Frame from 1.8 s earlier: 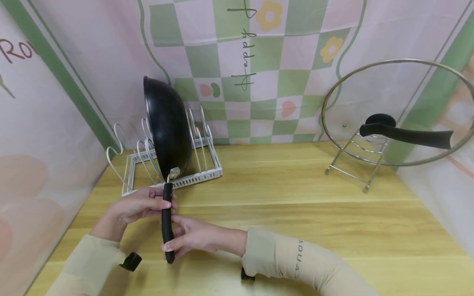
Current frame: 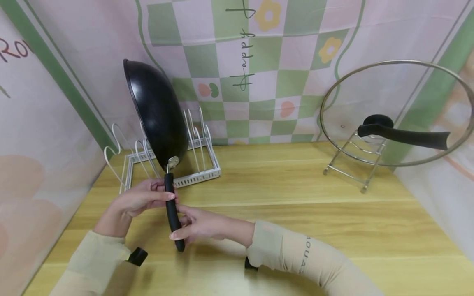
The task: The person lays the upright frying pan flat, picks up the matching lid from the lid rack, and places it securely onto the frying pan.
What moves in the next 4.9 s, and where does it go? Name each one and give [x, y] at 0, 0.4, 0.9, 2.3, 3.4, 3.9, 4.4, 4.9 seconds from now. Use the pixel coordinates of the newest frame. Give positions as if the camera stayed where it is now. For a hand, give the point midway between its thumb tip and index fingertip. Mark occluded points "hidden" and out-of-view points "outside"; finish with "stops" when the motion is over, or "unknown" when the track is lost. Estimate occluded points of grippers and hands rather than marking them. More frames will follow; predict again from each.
black frying pan: [159, 119] [158, 115] [156, 111] [155, 95] [159, 83] [159, 80] [162, 78] [167, 77]
left hand: [185, 195] [187, 191] [187, 188] [189, 182] [193, 178] [194, 176] [197, 176] [200, 175]
right hand: [179, 221] [181, 219] [183, 217] [183, 214] [188, 208] [189, 208] [192, 209] [195, 208]

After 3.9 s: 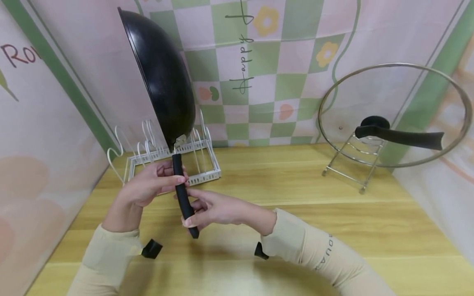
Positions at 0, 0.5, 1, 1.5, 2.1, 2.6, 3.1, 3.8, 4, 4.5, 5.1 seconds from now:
black frying pan: [161, 84] [164, 83] [169, 81] [174, 79] [181, 78] [189, 77] [196, 78] [208, 78] [212, 78] [222, 82] [231, 82]
left hand: [195, 177] [197, 176] [200, 175] [204, 177] [207, 178] [210, 177] [214, 176] [219, 175] [221, 174] [227, 175] [232, 173]
right hand: [190, 207] [193, 208] [196, 208] [198, 208] [201, 209] [204, 209] [205, 210] [208, 213] [208, 213] [210, 208] [215, 208]

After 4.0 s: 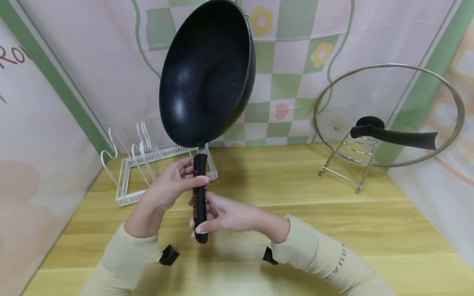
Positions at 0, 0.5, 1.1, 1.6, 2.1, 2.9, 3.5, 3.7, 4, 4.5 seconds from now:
black frying pan: [207, 78] [216, 82] [226, 82] [234, 86] [246, 93] [257, 103] [264, 112] [266, 116] [267, 120] [267, 127]
left hand: [217, 176] [223, 176] [228, 174] [233, 173] [239, 178] [247, 183] [253, 186] [254, 188] [255, 189] [256, 194]
right hand: [203, 215] [206, 209] [210, 210] [212, 210] [216, 216] [224, 221] [227, 222] [227, 223] [228, 221] [229, 226]

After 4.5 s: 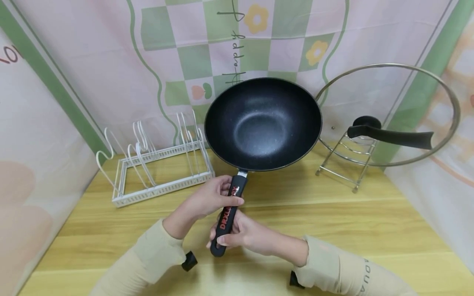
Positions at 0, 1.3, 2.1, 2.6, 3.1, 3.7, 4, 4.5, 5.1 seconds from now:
black frying pan: [263, 127] [263, 140] [261, 148] [261, 152] [262, 155] [262, 159] [263, 161] stops
left hand: [251, 194] [253, 202] [253, 207] [252, 210] [251, 212] [251, 214] stops
right hand: [225, 226] [227, 237] [227, 243] [227, 244] [227, 244] [224, 246] stops

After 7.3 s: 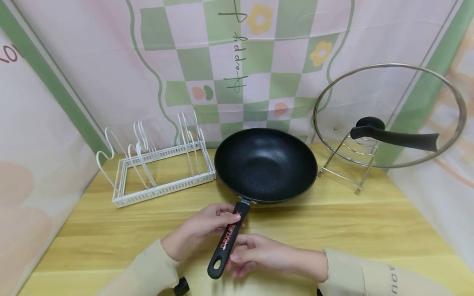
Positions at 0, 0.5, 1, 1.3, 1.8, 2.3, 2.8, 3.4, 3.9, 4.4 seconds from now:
left hand: [250, 218] [244, 220] [241, 219] [242, 216] [250, 195] [268, 157] [288, 137] [307, 122] [324, 127] [340, 138]
right hand: [237, 255] [254, 247] [263, 233] [273, 217] [312, 180] [343, 159] [372, 152] [384, 150] [379, 158] [375, 163]

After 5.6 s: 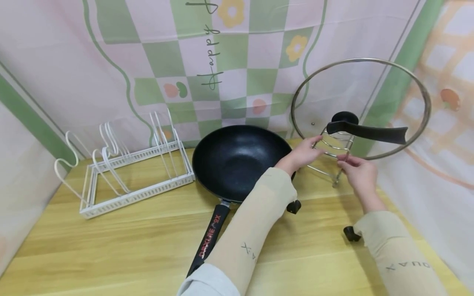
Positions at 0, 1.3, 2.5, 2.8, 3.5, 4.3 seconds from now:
left hand: [334, 142] [333, 146] [332, 149] stops
right hand: [349, 159] [346, 166] [344, 172] [343, 158] stops

